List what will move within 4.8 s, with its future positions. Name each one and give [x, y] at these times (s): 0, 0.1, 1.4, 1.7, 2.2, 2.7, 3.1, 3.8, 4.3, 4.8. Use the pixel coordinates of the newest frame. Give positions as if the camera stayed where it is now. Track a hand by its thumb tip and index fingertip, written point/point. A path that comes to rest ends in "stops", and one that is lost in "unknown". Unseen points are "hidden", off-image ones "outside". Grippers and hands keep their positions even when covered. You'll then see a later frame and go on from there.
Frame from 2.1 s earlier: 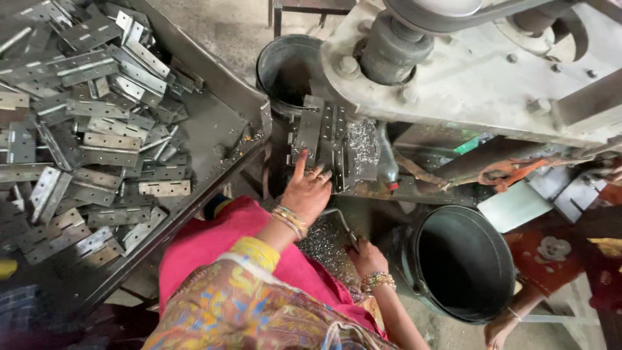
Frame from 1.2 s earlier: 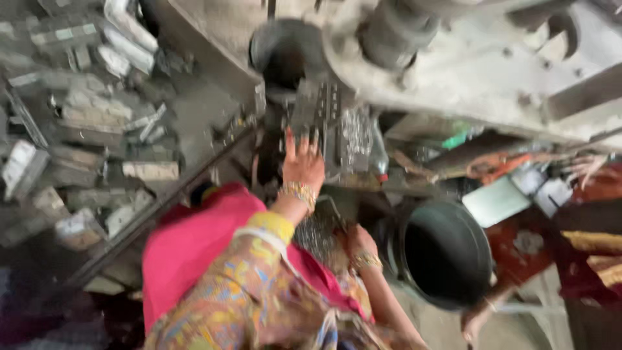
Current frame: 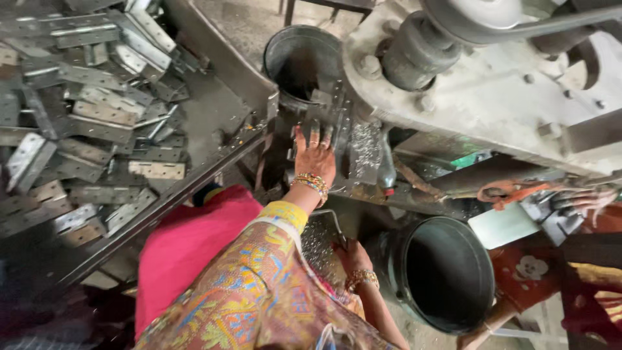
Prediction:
bent metal lever handle: [338, 227] [345, 221] [348, 222] [349, 215] [341, 232] [341, 231] [343, 218] [344, 235] [343, 219] [340, 215]
steel hinge with holes: [330, 134] [333, 127] [345, 161] [339, 157] [336, 150] [336, 140] [335, 125] [336, 136] [342, 124] [342, 124]
left hand: [330, 156]/[332, 138] [331, 148]/[333, 134] [337, 181]/[331, 173] [334, 178]/[328, 168] [331, 175]/[329, 161] [325, 164]/[325, 148] [329, 156]/[325, 155] [327, 162]/[328, 146] [142, 109]/[103, 98] [168, 147]/[158, 144]
right hand: [337, 247]/[343, 246] [340, 251]/[346, 254] [345, 238]/[357, 227] [348, 235]/[363, 225] [337, 255]/[346, 261] [335, 250]/[339, 250] [343, 245]/[354, 252] [347, 259]/[356, 263] [344, 254]/[357, 260] [345, 251]/[354, 254]

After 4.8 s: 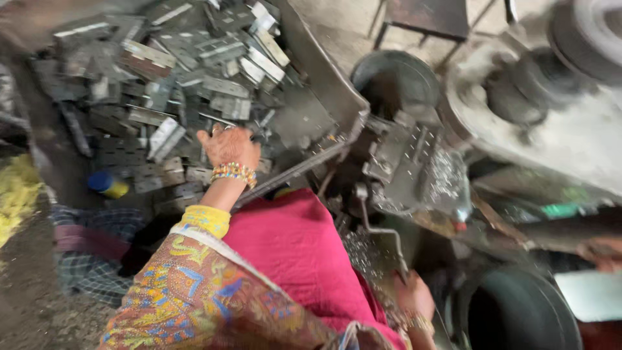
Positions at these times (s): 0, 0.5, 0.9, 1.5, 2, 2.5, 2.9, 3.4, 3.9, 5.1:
bent metal lever handle: [397, 238] [399, 250] [400, 249] [395, 249] [395, 249] [405, 251] [396, 251] [413, 232] [408, 234] [396, 254]
steel hinge with holes: [420, 149] [420, 149] [425, 136] [426, 136] [424, 132] [427, 130] hidden hidden hidden hidden
steel hinge with holes: [229, 126] [401, 186] [408, 169] [407, 173] [408, 166] [415, 158] [419, 150] [427, 163] [406, 171] [418, 154]
left hand: [257, 147]/[250, 142] [397, 203]/[395, 189] [407, 181]/[403, 169] [397, 189]/[398, 173] [400, 182]/[402, 168] [404, 181]/[405, 165] [406, 176]/[409, 160] [420, 189]/[421, 185] [400, 193]/[394, 189] [400, 186]/[402, 171]
right hand: [396, 276]/[405, 282] [396, 278]/[413, 275] [401, 266]/[417, 270] [391, 268]/[402, 276] [397, 274]/[409, 279] [402, 281]/[414, 284] [395, 278]/[406, 283] [414, 247]/[429, 248] [410, 255]/[427, 259] [392, 283]/[396, 286]

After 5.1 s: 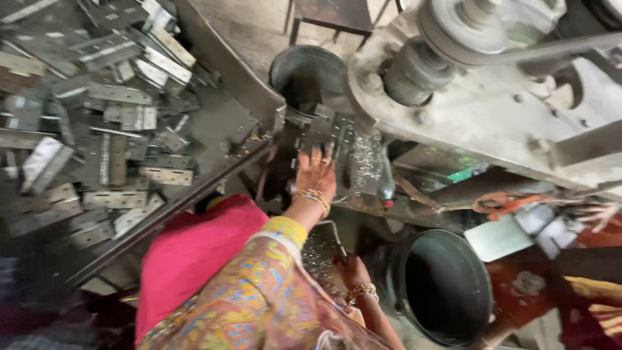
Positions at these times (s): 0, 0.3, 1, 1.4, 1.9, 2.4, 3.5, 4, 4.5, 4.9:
bent metal lever handle: [336, 236] [328, 239] [337, 234] [328, 218] [345, 203] [347, 200] [345, 217] [345, 221] [347, 218] [334, 231]
steel hinge with holes: [338, 139] [326, 139] [338, 131] [338, 131] [338, 131] [338, 131] [338, 131] [342, 125] [346, 106] [342, 110]
steel hinge with holes: hidden hidden [113, 108] [104, 140] [292, 200] [334, 170] [331, 161] [331, 161] [336, 145] [332, 149]
left hand: [328, 172]/[328, 157] [330, 163]/[326, 149] [149, 124]/[139, 118] [127, 145]/[122, 140] [276, 217]/[276, 205] [319, 181]/[326, 170] [335, 186]/[330, 169] [333, 185]/[327, 173] [332, 176]/[321, 172] [326, 174]/[320, 169]
right hand: [336, 264]/[340, 266] [334, 260]/[342, 267] [335, 261]/[345, 262] [334, 253]/[343, 255] [297, 218]/[295, 206] [357, 198]/[364, 182] [351, 236]/[363, 232] [351, 238]/[362, 233] [350, 237]/[361, 233] [338, 254]/[345, 253]

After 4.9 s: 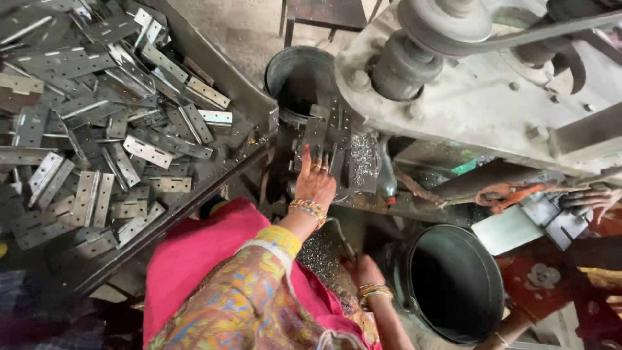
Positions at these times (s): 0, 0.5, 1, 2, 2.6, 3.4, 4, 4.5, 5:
bent metal lever handle: [341, 233] [349, 227] [340, 237] [352, 212] [347, 229] [351, 234] [351, 230] [352, 235] [344, 220]
steel hinge with holes: [333, 152] [340, 142] [335, 134] [336, 173] [332, 154] [338, 139] [347, 133] stops
steel hinge with holes: hidden hidden hidden hidden hidden hidden hidden [195, 124] [322, 161]
left hand: [328, 177]/[322, 172] [333, 163]/[330, 163] [335, 157]/[333, 141] [329, 190]/[326, 181] [328, 176]/[325, 170] [334, 166]/[332, 151] [244, 141]/[233, 132] [199, 138]/[195, 126] [305, 158]/[306, 147]
right hand: [346, 256]/[353, 255] [351, 256]/[359, 259] [344, 261]/[354, 262] [359, 233]/[374, 229] [353, 254]/[362, 254] [355, 259]/[365, 260] [354, 262]/[366, 266] [354, 265]/[366, 272] [348, 251]/[356, 250]

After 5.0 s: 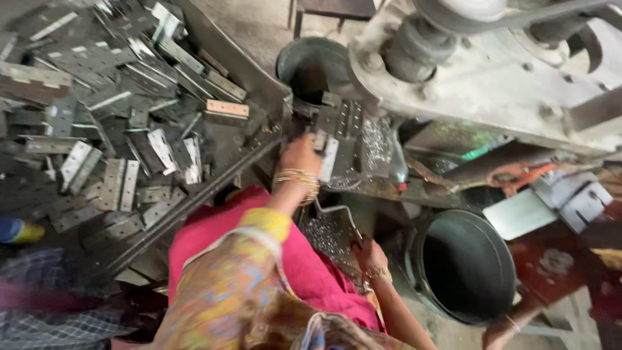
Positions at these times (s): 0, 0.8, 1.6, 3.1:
steel hinge with holes: [326, 156] [339, 152] [344, 139] [342, 154]
left hand: [309, 154]/[310, 142] [339, 170]/[336, 159] [339, 163]/[340, 147] [344, 173]/[342, 167]
right hand: [352, 244]/[361, 244] [355, 243]/[367, 243] [353, 245]/[364, 248] [357, 238]/[371, 237]

